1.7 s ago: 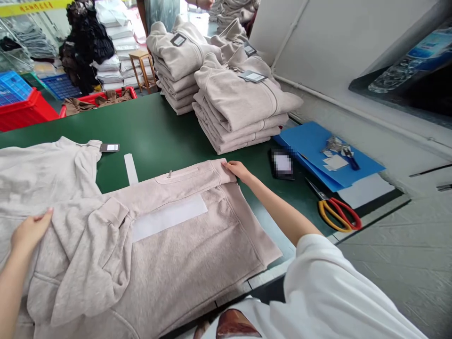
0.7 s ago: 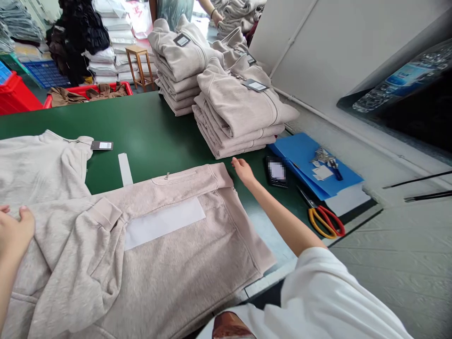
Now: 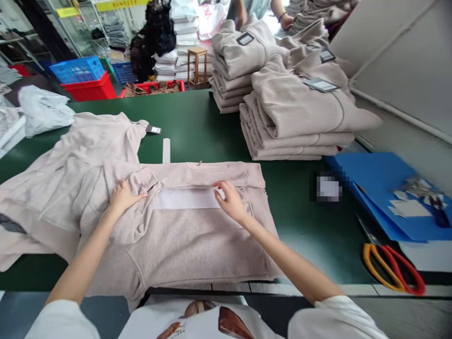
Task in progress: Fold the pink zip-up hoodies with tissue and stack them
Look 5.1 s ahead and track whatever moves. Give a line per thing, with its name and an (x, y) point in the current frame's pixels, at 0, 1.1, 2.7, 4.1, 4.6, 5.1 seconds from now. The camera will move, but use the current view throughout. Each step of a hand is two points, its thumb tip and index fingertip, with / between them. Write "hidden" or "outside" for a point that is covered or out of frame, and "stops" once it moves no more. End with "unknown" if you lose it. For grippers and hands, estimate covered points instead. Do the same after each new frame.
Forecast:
pink zip-up hoodie: (173, 226) (175, 234) (192, 237) (188, 237) (176, 244) (158, 255)
left hand: (145, 193)/(125, 180) (113, 248)/(129, 226) (182, 293)/(184, 268) (168, 254)/(158, 239) (150, 286)/(168, 286) (156, 211)/(175, 213)
right hand: (217, 191)/(213, 189) (199, 255)/(202, 252) outside outside (139, 309)/(138, 291) unknown

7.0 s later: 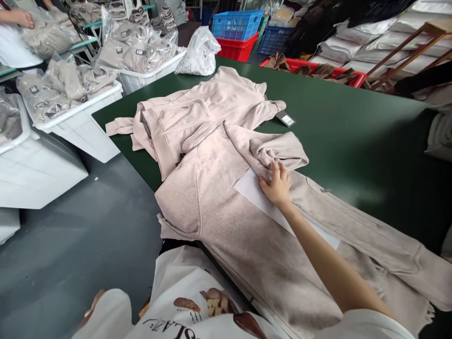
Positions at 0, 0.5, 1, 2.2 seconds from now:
pink zip-up hoodie: (272, 221) (269, 234) (264, 223) (241, 226)
right hand: (260, 178)/(273, 162) (245, 203)/(245, 187) (173, 198)/(170, 195) (167, 234)/(159, 235)

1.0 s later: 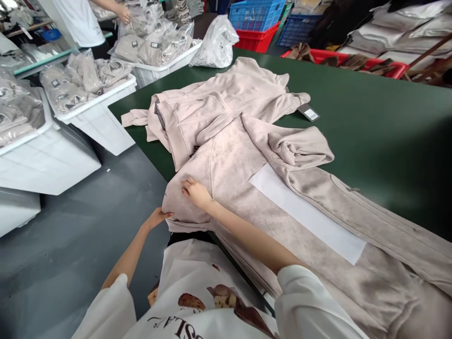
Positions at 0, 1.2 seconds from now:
pink zip-up hoodie: (282, 217) (263, 214)
left hand: (175, 213)/(172, 214) (161, 184)/(162, 198)
right hand: (184, 189)/(181, 186) (183, 219)/(174, 220)

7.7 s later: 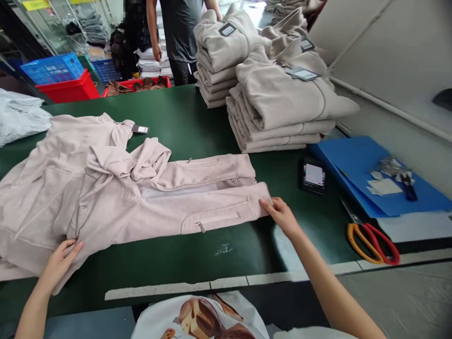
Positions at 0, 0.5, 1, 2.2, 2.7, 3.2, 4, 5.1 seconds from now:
pink zip-up hoodie: (155, 202) (157, 194) (154, 195) (164, 210) (153, 207) (160, 209) (140, 227) (168, 209)
right hand: (260, 197)/(263, 206) (257, 189)/(262, 198) (255, 194)/(259, 195) (140, 168)/(140, 170) unknown

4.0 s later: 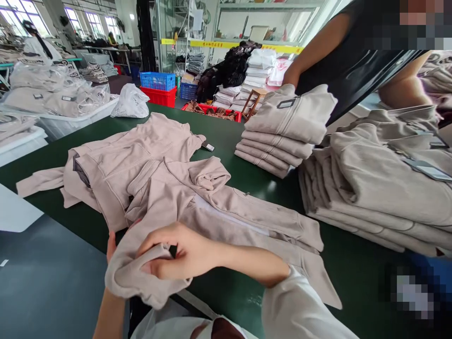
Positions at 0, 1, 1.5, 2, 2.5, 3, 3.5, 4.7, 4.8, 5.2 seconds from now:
pink zip-up hoodie: (208, 221) (216, 221) (225, 219) (235, 219) (224, 219) (223, 219) (217, 217) (227, 226) (229, 238) (217, 226)
left hand: (136, 229)/(146, 227) (145, 236)/(144, 234) (174, 177)/(172, 167) (167, 180)/(164, 179) (171, 173)/(174, 173) (153, 176)/(160, 178) (172, 178)/(166, 179) (130, 246)/(131, 247) (114, 226)/(119, 227) (157, 205)/(160, 204)
right hand: (146, 263)/(136, 258) (202, 185)/(203, 181) (242, 137)/(241, 127) (278, 151)/(263, 125) (273, 203)/(280, 216) (313, 241)/(314, 247) (311, 248)/(316, 255) (167, 242)/(171, 244) (163, 207)/(170, 210) (201, 71)/(213, 80)

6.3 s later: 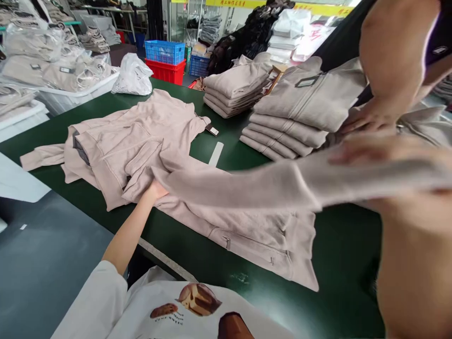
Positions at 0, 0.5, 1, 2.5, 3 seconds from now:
pink zip-up hoodie: (215, 207) (212, 204) (215, 205) (205, 223) (196, 225)
left hand: (164, 171)/(174, 172) (155, 168)/(166, 163) (153, 180)/(158, 178) (137, 180)/(134, 179) (145, 180)/(142, 181)
right hand: (358, 168)/(339, 161) (296, 239)/(283, 232) (287, 240)/(277, 238) (279, 245)/(275, 243) (174, 189)/(182, 184)

